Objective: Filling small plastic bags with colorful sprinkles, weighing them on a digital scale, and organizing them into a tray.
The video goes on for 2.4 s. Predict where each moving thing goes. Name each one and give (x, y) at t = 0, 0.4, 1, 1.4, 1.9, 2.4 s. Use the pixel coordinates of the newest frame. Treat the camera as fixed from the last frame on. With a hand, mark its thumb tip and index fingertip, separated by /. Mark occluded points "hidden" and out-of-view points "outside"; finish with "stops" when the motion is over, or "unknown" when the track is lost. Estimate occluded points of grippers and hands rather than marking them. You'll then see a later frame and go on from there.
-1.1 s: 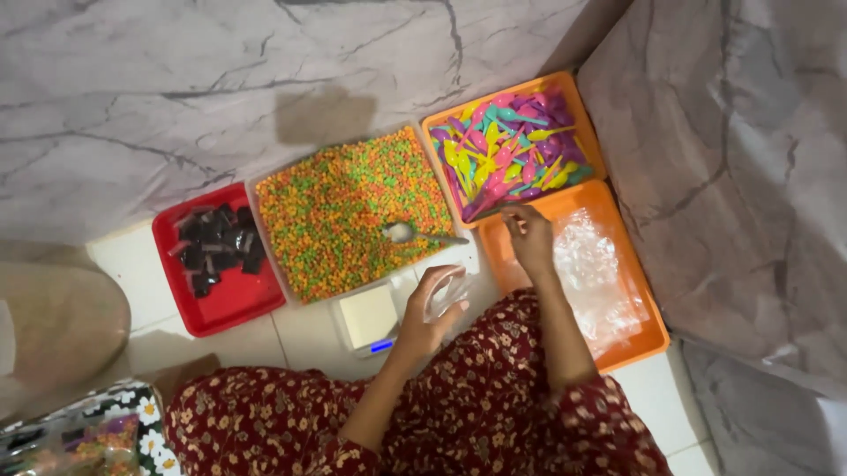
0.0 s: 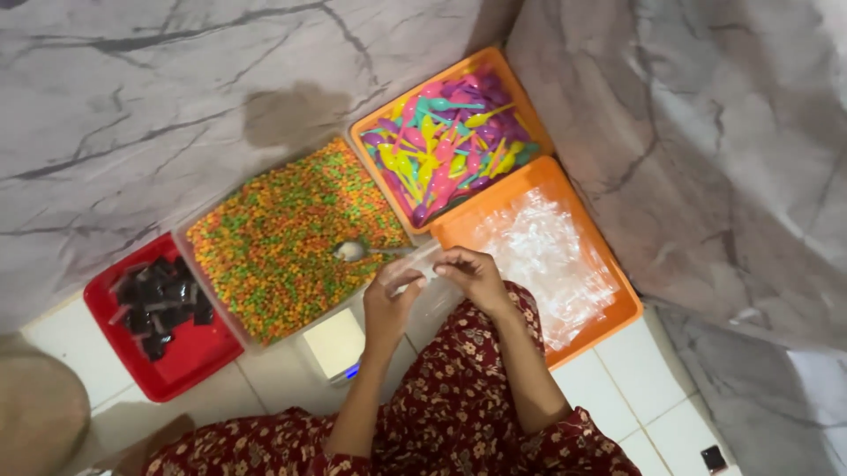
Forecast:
small clear plastic bag: (423, 274) (513, 240) hidden hidden hidden hidden
small clear plastic bag: hidden hidden hidden hidden (530, 214) (412, 375)
left hand: (424, 283)/(409, 260) (359, 310)/(350, 288) (342, 340)/(333, 316) (336, 349)/(330, 325) (327, 361)/(323, 340) (406, 411)/(371, 340)
right hand: (434, 273)/(433, 261) (539, 227)/(544, 223) (558, 250)/(593, 218) (554, 244)/(555, 238) (522, 242)/(521, 232) (443, 372)/(429, 362)

